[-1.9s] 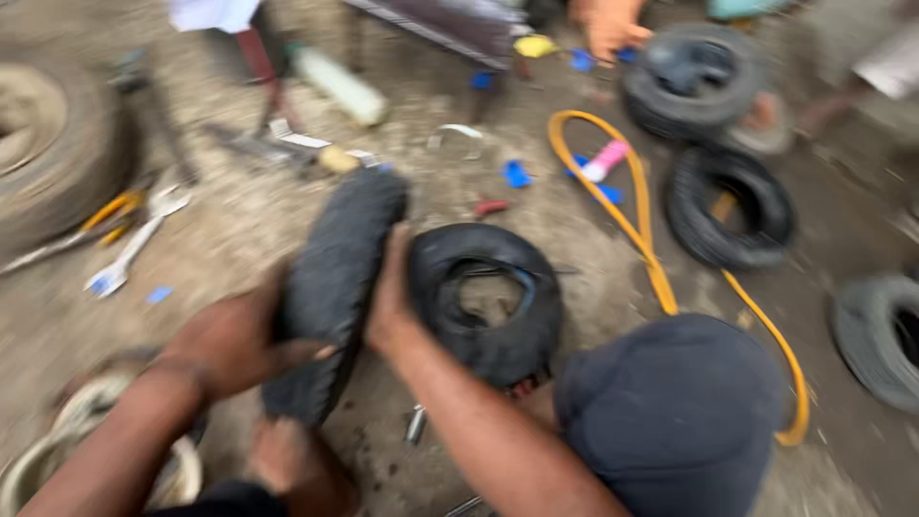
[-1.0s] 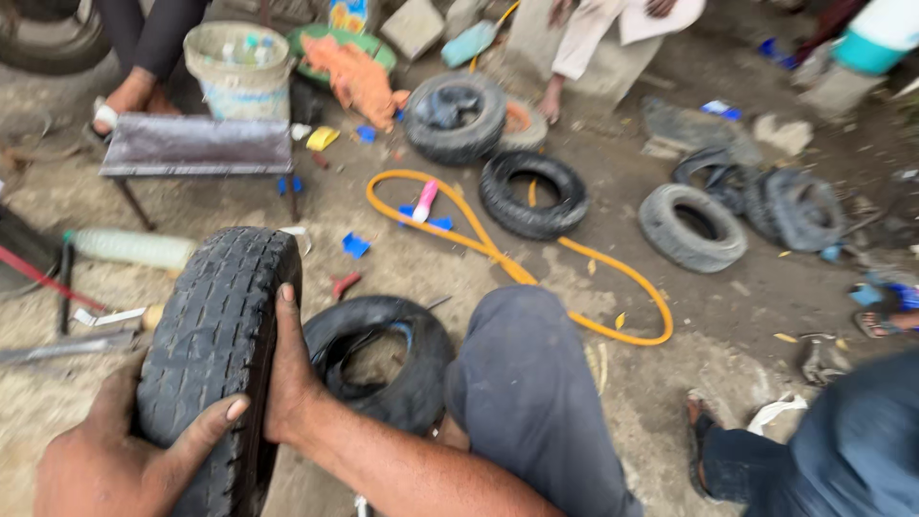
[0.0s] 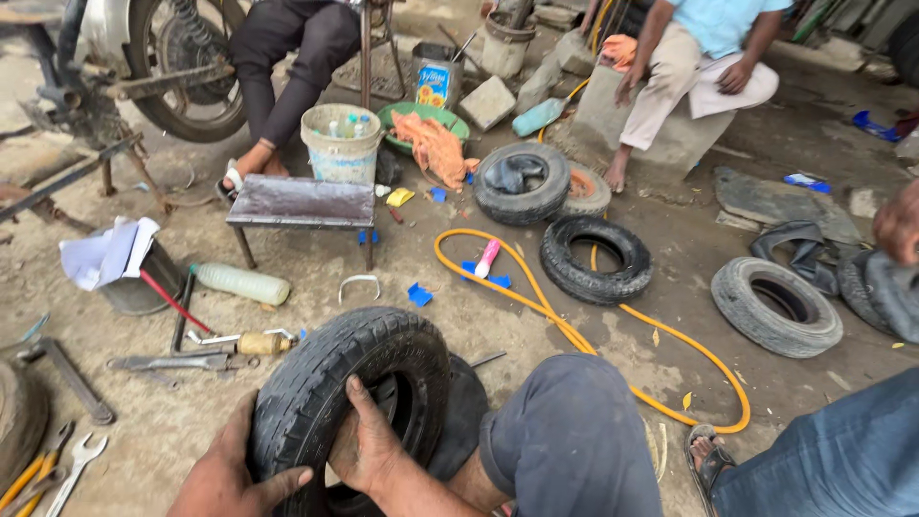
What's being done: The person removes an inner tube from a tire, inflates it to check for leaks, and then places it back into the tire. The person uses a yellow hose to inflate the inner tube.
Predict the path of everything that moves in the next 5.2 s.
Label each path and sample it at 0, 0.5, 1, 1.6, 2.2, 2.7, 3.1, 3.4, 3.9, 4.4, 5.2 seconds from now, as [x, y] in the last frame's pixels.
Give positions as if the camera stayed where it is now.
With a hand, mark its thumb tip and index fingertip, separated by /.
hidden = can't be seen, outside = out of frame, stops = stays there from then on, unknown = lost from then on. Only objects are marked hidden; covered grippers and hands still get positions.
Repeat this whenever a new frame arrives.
small black tire: [349, 406] [339, 411] [340, 407] [333, 407] [338, 405] [325, 417] [340, 392] [318, 413] [329, 422] [335, 418] [328, 414]
left hand: [309, 462]/[251, 387] [243, 398]/[230, 389] [244, 394]/[231, 384] [240, 399]/[225, 388] [250, 401]/[232, 387] [236, 412]/[225, 396] [301, 425]/[253, 362] [291, 410]/[238, 371] [263, 428]/[225, 386] [270, 425]/[227, 387] [266, 425]/[219, 387]
right hand: [356, 375]/[312, 375] outside/[283, 516] outside/[311, 503] outside/[304, 493] outside/[312, 483] [275, 483]/[277, 443] [315, 469]/[301, 420] [335, 408]/[310, 390] outside/[258, 504] outside/[341, 512] outside/[335, 511]

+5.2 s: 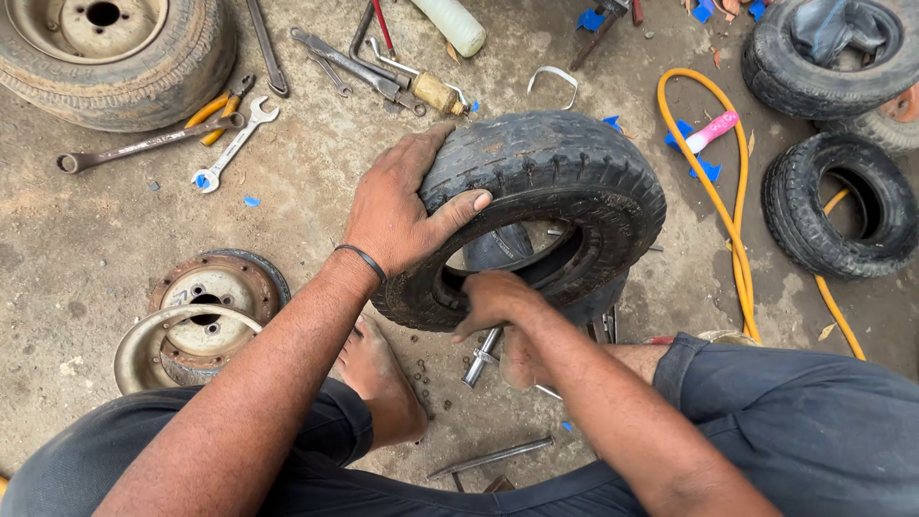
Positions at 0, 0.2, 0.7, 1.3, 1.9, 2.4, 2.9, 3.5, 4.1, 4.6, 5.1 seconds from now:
small black tire: [520, 218] [522, 218] [555, 220] [528, 228] [528, 231] [471, 280] [417, 244] [428, 257] [442, 256] [412, 245] [317, 227]
black rubber tube liner: [582, 294] [582, 294] [582, 294] [582, 294] [582, 294] [582, 294] [582, 294] [582, 294] [582, 294] [582, 294] [548, 246]
left hand: [486, 203]/[448, 125] [486, 200]/[449, 120] [522, 229]/[492, 119] [502, 222]/[474, 125] [490, 208]/[471, 137] [457, 198]/[432, 221] [400, 181]/[379, 202] [416, 197]/[425, 202] [434, 195]/[438, 201] [394, 170]/[351, 160] [375, 147]/[335, 113]
right hand: [451, 340]/[461, 297] [438, 244]/[438, 225] [476, 283]/[469, 237] [453, 341]/[447, 291] [416, 326]/[416, 269] [424, 331]/[411, 275] [434, 263]/[406, 241] [464, 280]/[430, 251] [485, 276]/[438, 255] [444, 249]/[435, 242] [495, 275]/[521, 247]

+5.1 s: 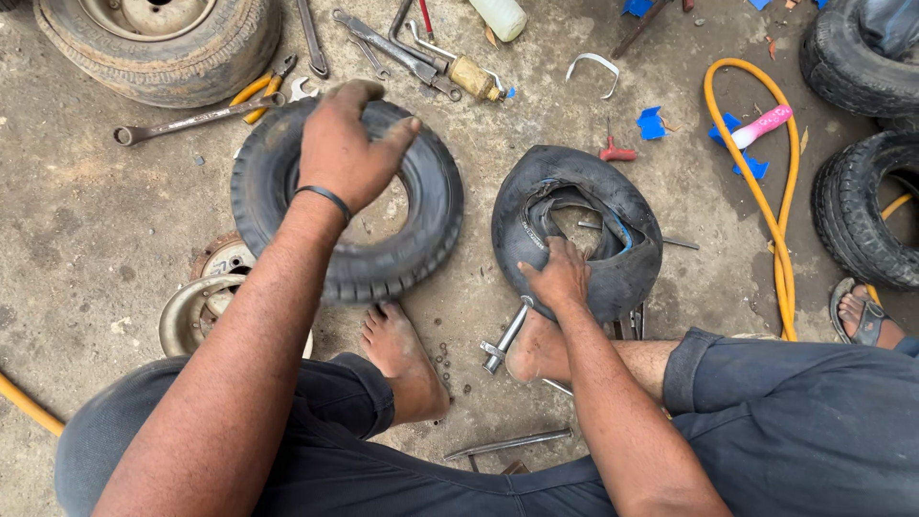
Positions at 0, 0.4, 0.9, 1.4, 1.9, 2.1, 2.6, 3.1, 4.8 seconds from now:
small black tire: [349, 204] [373, 210] stops
black rubber tube liner: [577, 234] [577, 243] [565, 190] [431, 244] [380, 213] [373, 221] [344, 216] [360, 167] [387, 186]
inner tube with blue stripe: hidden hidden hidden hidden [499, 255] [486, 279] [620, 316] [563, 245] [591, 179]
left hand: [410, 125]/[372, 90] [439, 157]/[415, 133] [471, 156]/[463, 178] [422, 168]/[396, 191] [323, 64]/[305, 87] [288, 62]/[275, 84] [110, 77]/[128, 113] [163, 34]/[146, 44] unknown
right hand: [521, 262]/[549, 235] [535, 270]/[557, 251] [661, 168]/[630, 170] [511, 228]/[448, 207] [505, 237]/[441, 199] [517, 280]/[455, 247] [755, 423]/[662, 364] [624, 234]/[600, 251] [667, 261]/[690, 267]

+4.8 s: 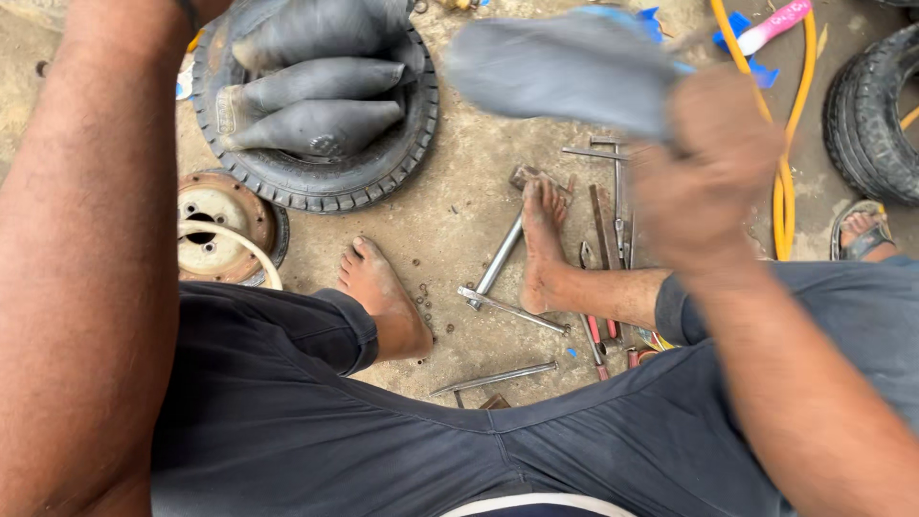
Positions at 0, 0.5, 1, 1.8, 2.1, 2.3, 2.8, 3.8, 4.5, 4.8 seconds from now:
inner tube with blue stripe: [567, 72] [386, 184] [386, 184] [386, 184] [386, 184] [386, 184] [386, 184] [398, 180] [439, 127] [482, 197]
small thin valve tool: hidden hidden hidden hidden hidden [571, 228] [563, 218] outside [609, 87] [572, 122]
right hand: [645, 147]/[671, 151] [558, 204]/[570, 171] [555, 107]/[566, 92] [568, 175]/[585, 179] [593, 195]/[606, 188] [562, 231]/[573, 227] [555, 222]/[567, 218] outside [573, 93]/[574, 74] [554, 126]/[549, 115]

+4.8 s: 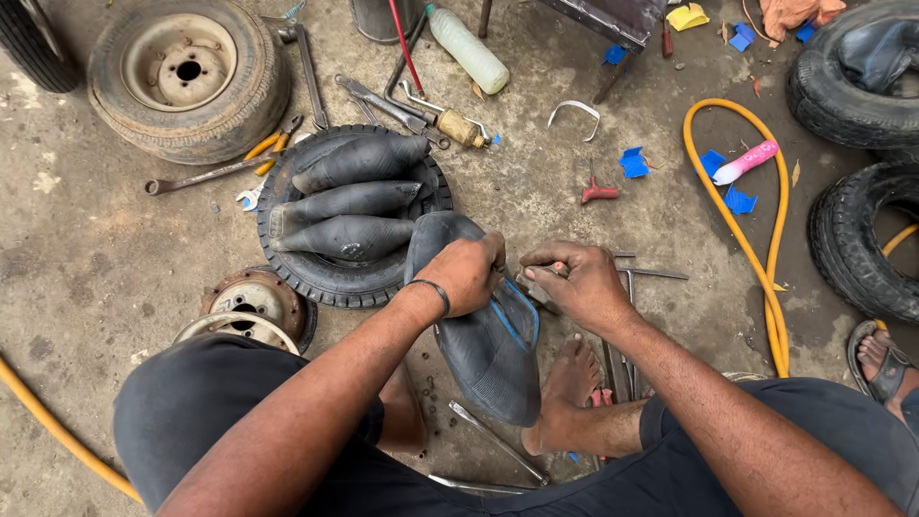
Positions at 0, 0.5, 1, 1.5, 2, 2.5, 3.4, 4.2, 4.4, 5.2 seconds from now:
inner tube with blue stripe: [477, 319] [482, 298] [475, 310] [472, 311] [467, 319] [446, 328] [461, 333] [457, 272] [450, 256] [466, 265]
small thin valve tool: [546, 269] [535, 268] [542, 261] [528, 250] [526, 263] [510, 296] [510, 296] [527, 267] [535, 257] [578, 198]
left hand: [496, 276]/[498, 257] [507, 284]/[519, 225] [498, 291]/[506, 255] [496, 292]/[494, 289] [500, 301]/[499, 292] [501, 310]/[479, 310] [497, 309]/[497, 292] [502, 290]/[504, 279] [503, 283]/[504, 273] [475, 247]/[477, 242]
right hand: [531, 272]/[528, 262] [524, 276]/[520, 268] [519, 278]/[521, 268] [525, 255]/[520, 243] [516, 272]/[527, 268] [510, 283]/[531, 287] [520, 284]/[536, 281] [522, 233]/[534, 235] [516, 233]/[530, 234] [575, 210]/[579, 227]

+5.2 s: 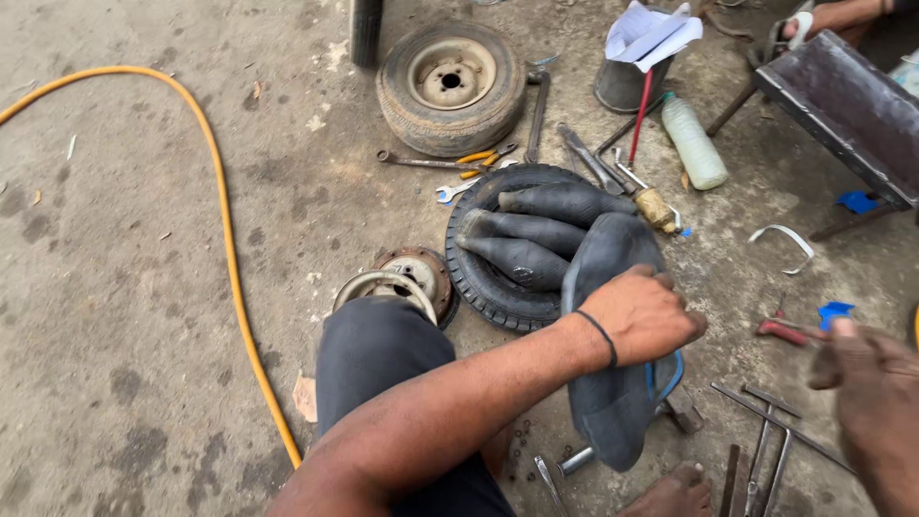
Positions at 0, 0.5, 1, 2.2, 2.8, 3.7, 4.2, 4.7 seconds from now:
inner tube with blue stripe: [620, 340] [555, 219] [555, 219] [569, 220] [691, 195] [616, 291] [593, 285] [586, 295]
yellow air hose: [234, 280] [234, 280] outside outside [902, 368] outside outside [754, 447]
small thin valve tool: [811, 333] [717, 423] [707, 465] [641, 471] stops
left hand: [679, 331]/[679, 326] [403, 232]/[390, 227] outside [530, 198]/[497, 211] [728, 187]/[688, 189] [651, 203]/[740, 265] [638, 214]/[705, 271] [631, 225]/[687, 255]
right hand: [804, 344]/[793, 363] [712, 418]/[722, 420] [715, 466]/[735, 469] outside outside/[894, 296] outside outside [727, 365]/[698, 380]

